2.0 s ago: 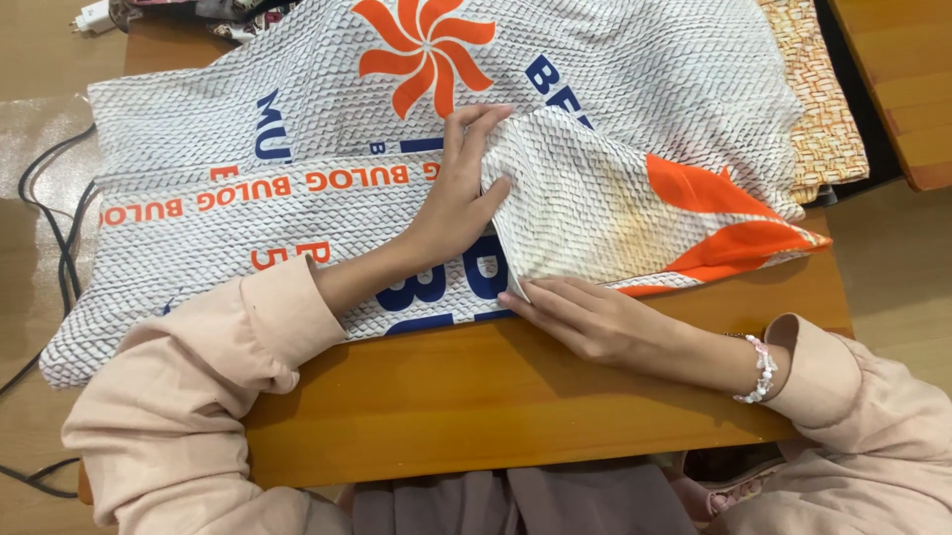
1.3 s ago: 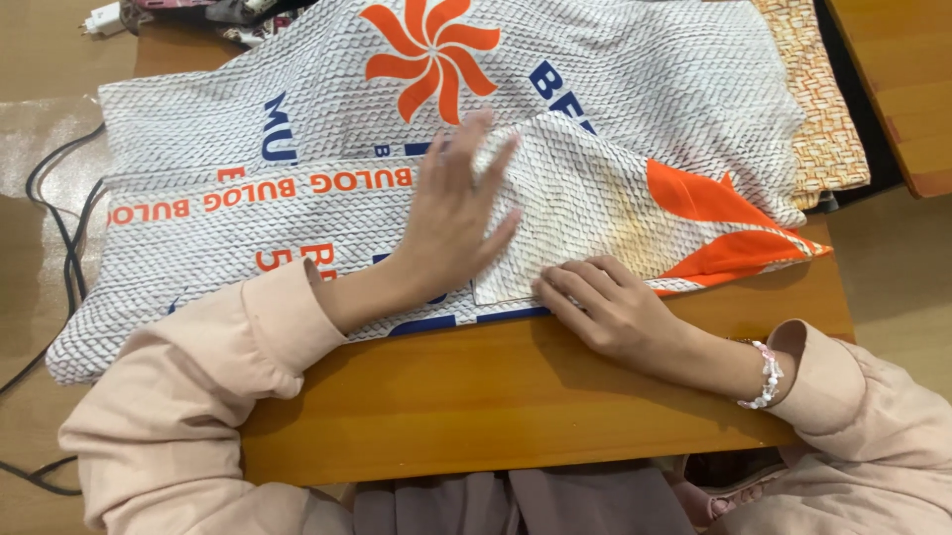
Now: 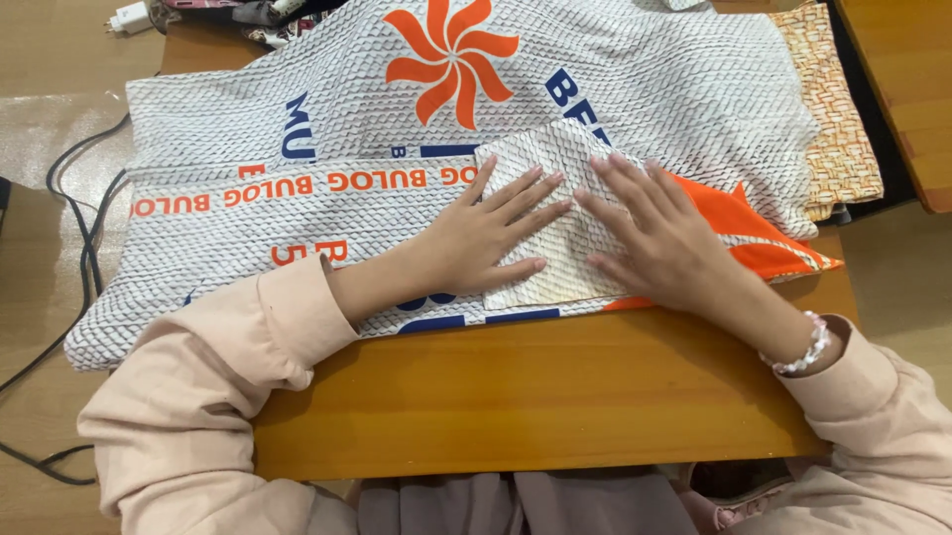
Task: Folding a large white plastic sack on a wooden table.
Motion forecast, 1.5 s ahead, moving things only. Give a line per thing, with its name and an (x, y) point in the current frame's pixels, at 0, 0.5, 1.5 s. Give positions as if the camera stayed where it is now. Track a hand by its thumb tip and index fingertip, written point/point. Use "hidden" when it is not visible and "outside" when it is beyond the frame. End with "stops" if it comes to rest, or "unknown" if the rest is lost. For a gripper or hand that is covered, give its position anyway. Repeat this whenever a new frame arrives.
left hand: (541, 264)/(566, 200) (485, 267)/(509, 204) (454, 247)/(471, 186)

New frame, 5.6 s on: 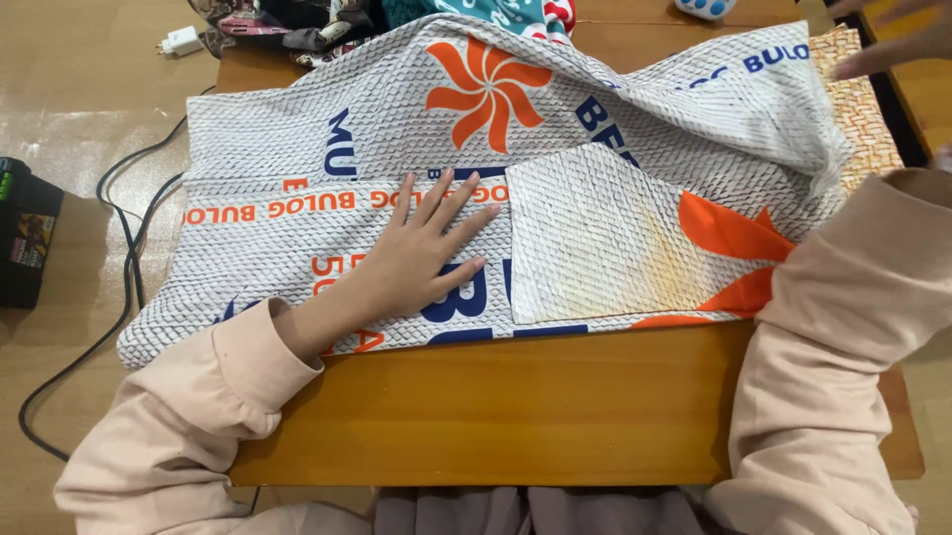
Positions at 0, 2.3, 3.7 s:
white BULOG rice-sack-print shirt: (498, 196) (501, 252) (509, 243)
left hand: (481, 263)/(499, 207) (117, 282)/(119, 268) (128, 177)/(116, 178)
right hand: (833, 78)/(837, 19) (872, 280)/(838, 263) (887, 118)/(890, 134)

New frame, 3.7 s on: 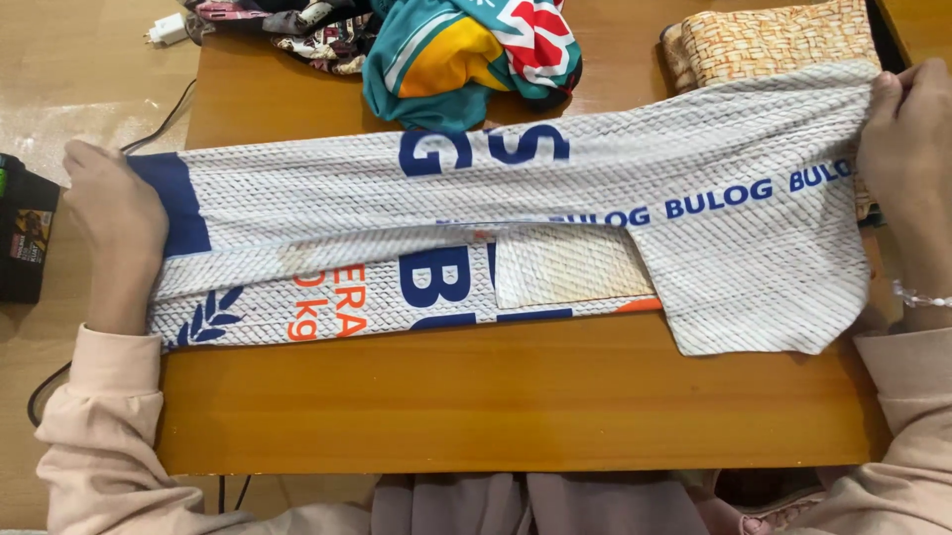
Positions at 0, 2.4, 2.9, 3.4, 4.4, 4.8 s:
white BULOG rice-sack-print shirt: (498, 220) (487, 172) (484, 168) (487, 223) stops
left hand: (119, 160)/(107, 161) (103, 23)/(108, 38) (61, 28)/(90, 42) (79, 206)/(87, 202) (148, 123)/(160, 156) (131, 123)/(118, 135)

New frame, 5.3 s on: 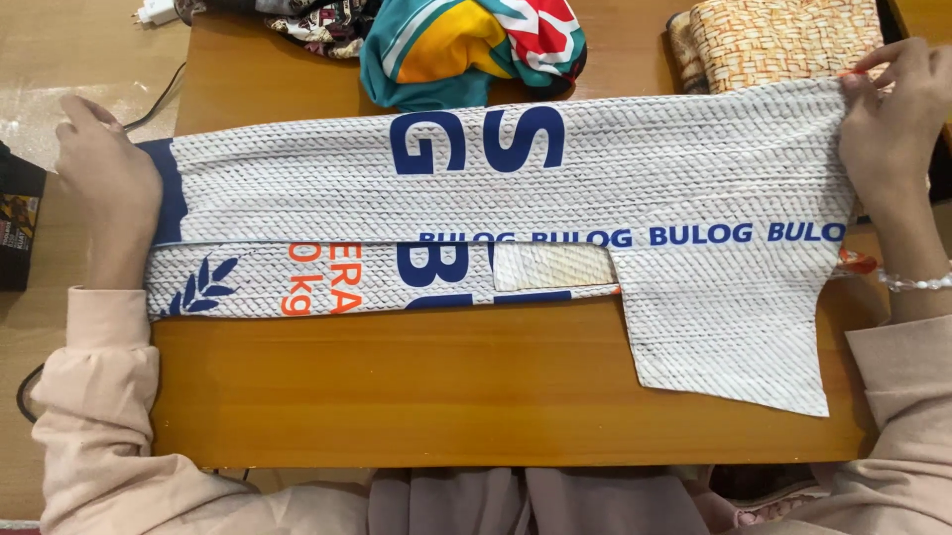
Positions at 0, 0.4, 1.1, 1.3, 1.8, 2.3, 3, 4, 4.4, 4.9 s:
left hand: (105, 133)/(97, 124) (197, 180)/(165, 138) (508, 271)/(527, 217) (547, 271)/(571, 218) (589, 242)/(613, 173) (578, 251)/(612, 231) (575, 256)/(621, 249) (574, 276)/(604, 215) (427, 216)/(436, 159) (256, 185)/(229, 123)
right hand: (859, 82)/(872, 80) (848, 182)/(886, 172) (769, 364)/(763, 334) (824, 261)/(810, 243) (782, 120)/(808, 72) (813, 153)/(845, 132) (819, 191)/(845, 145) (681, 195)/(705, 118) stops

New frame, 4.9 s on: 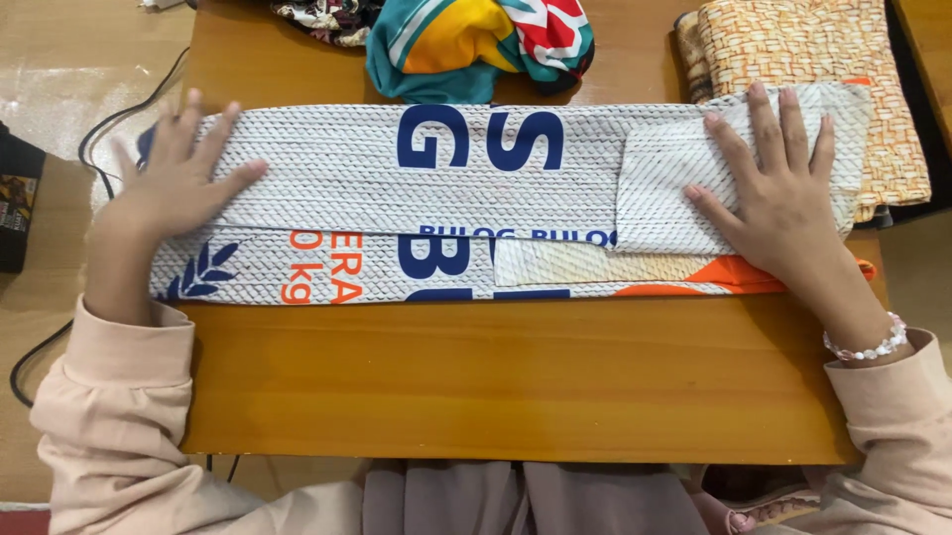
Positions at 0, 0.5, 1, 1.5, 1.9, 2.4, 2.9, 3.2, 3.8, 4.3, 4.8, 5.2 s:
white BULOG rice-sack-print shirt: (491, 204) (491, 206) (488, 205) (493, 204) (494, 207) (500, 208) (487, 207) (489, 208) (490, 205) (490, 206) (499, 207) (568, 205)
left hand: (259, 171)/(233, 109) (147, 108)/(145, 134) (60, 101)/(61, 97) (114, 121)/(85, 103) (297, 133)/(256, 83) (303, 145)/(271, 97) (260, 133)/(222, 87) (234, 131)/(175, 87) (194, 130)/(157, 131) (181, 176)/(149, 160) (180, 115)/(158, 47) (440, 146)/(430, 112)

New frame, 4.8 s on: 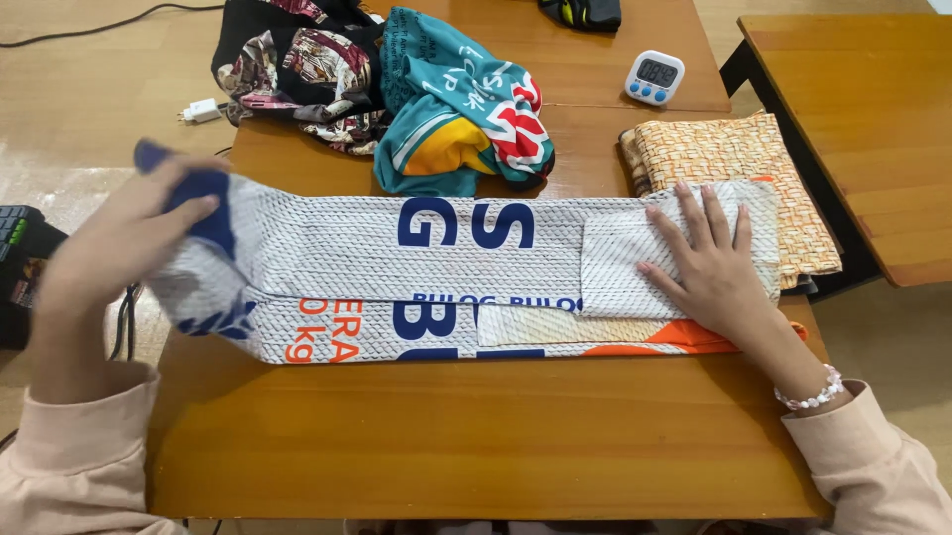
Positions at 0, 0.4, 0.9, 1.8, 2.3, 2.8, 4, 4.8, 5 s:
white BULOG rice-sack-print shirt: (479, 276) (538, 275) stops
left hand: (218, 204)/(207, 154) (430, 229)/(421, 202) (507, 297)/(510, 224) (441, 342)/(474, 310) (439, 333)/(477, 311) (450, 334)/(475, 319) (466, 341)/(496, 317) (460, 326)/(493, 304) (459, 330)/(497, 310)
right hand: (640, 270)/(652, 209) (640, 270)/(651, 210) (640, 269)/(650, 210) (568, 272)/(558, 238) (613, 315)/(603, 277) (455, 211)/(449, 189) (462, 188)/(472, 176) (455, 201)/(468, 179) (452, 206)/(461, 170)

